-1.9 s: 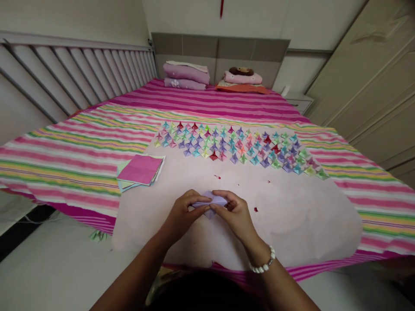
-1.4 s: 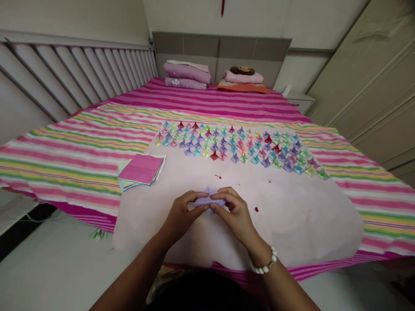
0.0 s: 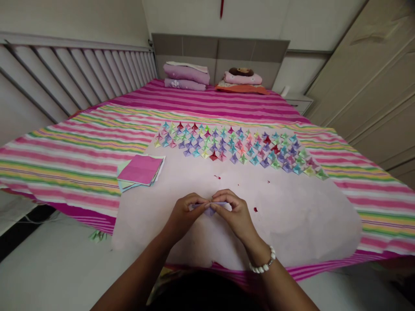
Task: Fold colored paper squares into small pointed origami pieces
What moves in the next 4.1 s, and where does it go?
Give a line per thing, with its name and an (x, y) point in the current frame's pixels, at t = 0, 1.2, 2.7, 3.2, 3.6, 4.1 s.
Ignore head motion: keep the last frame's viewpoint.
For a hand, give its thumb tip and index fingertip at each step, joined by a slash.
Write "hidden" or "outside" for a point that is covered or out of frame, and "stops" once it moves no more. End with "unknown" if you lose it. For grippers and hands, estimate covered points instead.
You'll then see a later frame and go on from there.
left hand: (209, 204)/(210, 207) (211, 205)/(206, 207) (211, 203)/(203, 204) (212, 206)/(205, 206) (212, 205)/(209, 206) (218, 206)/(211, 195)
right hand: (212, 204)/(213, 204) (211, 208)/(213, 209) (219, 199)/(218, 204) (218, 199)/(219, 205) (218, 202)/(216, 202) (217, 206)/(212, 205)

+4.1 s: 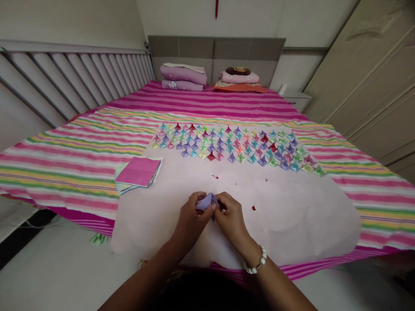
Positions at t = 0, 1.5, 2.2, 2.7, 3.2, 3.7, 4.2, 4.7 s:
lavender origami paper: (208, 203) (213, 207) (211, 196) (208, 200) (207, 203) (205, 206) (206, 204) (213, 195)
left hand: (215, 206)/(208, 195) (210, 205)/(213, 198) (209, 200)/(210, 200) (213, 200)/(211, 204) (205, 190)/(204, 201) (205, 191)/(205, 201) (205, 191)/(206, 199) (210, 203)/(205, 193)
right hand: (214, 206)/(209, 205) (218, 203)/(214, 198) (211, 204)/(211, 200) (206, 207)/(212, 211) (204, 210)/(209, 218) (210, 203)/(213, 213) (203, 213)/(211, 217) (211, 204)/(217, 206)

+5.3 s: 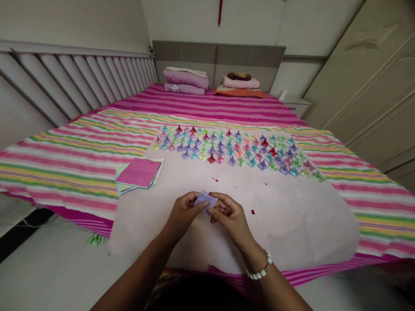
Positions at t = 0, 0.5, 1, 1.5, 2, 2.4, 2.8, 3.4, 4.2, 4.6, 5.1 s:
lavender origami paper: (206, 200) (208, 204) (209, 205) (210, 202) (206, 205) (208, 199) (213, 212) (209, 206) (206, 212) stops
left hand: (210, 203)/(209, 202) (206, 207)/(208, 202) (206, 205)/(209, 206) (210, 207)/(205, 207) (202, 199)/(197, 186) (207, 201)/(206, 208) (212, 216)/(212, 218) (202, 199)/(208, 201) (199, 205)/(204, 207) (207, 210)/(201, 204) (207, 206)/(205, 212)
right hand: (209, 209)/(209, 195) (212, 205)/(212, 203) (214, 208)/(213, 205) (209, 206)/(215, 194) (213, 204)/(217, 186) (222, 199)/(218, 187) (213, 214)/(210, 204) (213, 208)/(214, 206) (213, 214)/(211, 207) (209, 211)/(210, 202) (206, 212)/(211, 214)

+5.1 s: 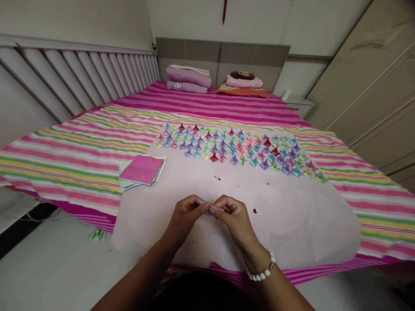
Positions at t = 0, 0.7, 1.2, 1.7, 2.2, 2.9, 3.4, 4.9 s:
lavender origami paper: (209, 208) (210, 200) (218, 209) (213, 209) (217, 213) (218, 207) stops
left hand: (211, 204)/(208, 209) (211, 202)/(212, 206) (215, 209)/(209, 220) (210, 208)/(205, 220) (213, 213)/(211, 224) (218, 209)/(216, 200) (214, 211)/(218, 208) (220, 207)/(219, 207)
right hand: (209, 209)/(214, 211) (217, 202)/(219, 203) (217, 206)/(219, 209) (218, 210)/(219, 206) (222, 209)/(220, 212) (219, 209)/(216, 209) (222, 212)/(218, 208) (218, 214)/(222, 213)

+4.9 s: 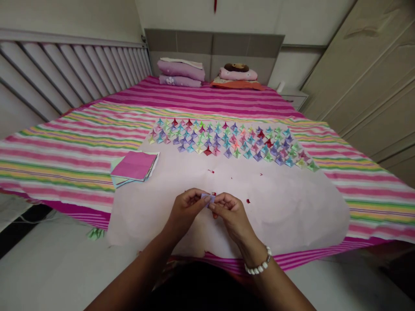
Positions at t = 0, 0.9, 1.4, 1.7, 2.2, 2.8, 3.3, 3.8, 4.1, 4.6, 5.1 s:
lavender origami paper: (208, 200) (207, 200) (208, 209) (206, 212) (210, 207) (210, 201) (209, 202) stops
left hand: (211, 198)/(210, 198) (209, 196)/(204, 206) (210, 200)/(205, 215) (211, 197)/(207, 216) (208, 199)/(201, 216) (210, 207)/(205, 201) (209, 206)/(206, 202) (206, 204)/(206, 204) (206, 203)/(208, 206) (211, 206)/(201, 199) (205, 200)/(204, 206)
right hand: (209, 205)/(213, 204) (206, 204)/(207, 211) (206, 204)/(208, 214) (206, 205)/(209, 216) (203, 209)/(207, 219) (211, 206)/(214, 197) (209, 208)/(213, 202) (209, 206)/(211, 204) (211, 206)/(213, 205) (208, 204)/(212, 191) (209, 202)/(212, 188)

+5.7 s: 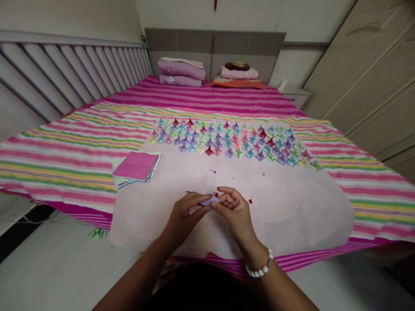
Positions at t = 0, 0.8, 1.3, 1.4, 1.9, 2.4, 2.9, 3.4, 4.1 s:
lavender origami paper: (209, 201) (209, 204) (206, 205) (207, 206) (210, 205) (208, 202) (207, 201) (210, 195) (210, 181)
left hand: (211, 207)/(214, 198) (209, 208)/(212, 205) (208, 206)/(210, 206) (209, 206)/(206, 206) (207, 202)/(207, 208) (205, 198)/(202, 206) (207, 193)/(203, 201) (207, 186)/(206, 198) (206, 181)/(209, 181)
right hand: (211, 203)/(218, 189) (210, 206)/(214, 194) (211, 204)/(213, 206) (211, 205)/(213, 204) (211, 201)/(213, 203) (212, 197)/(212, 203) (212, 199)/(209, 195) (215, 193)/(214, 194) (213, 179)/(212, 178)

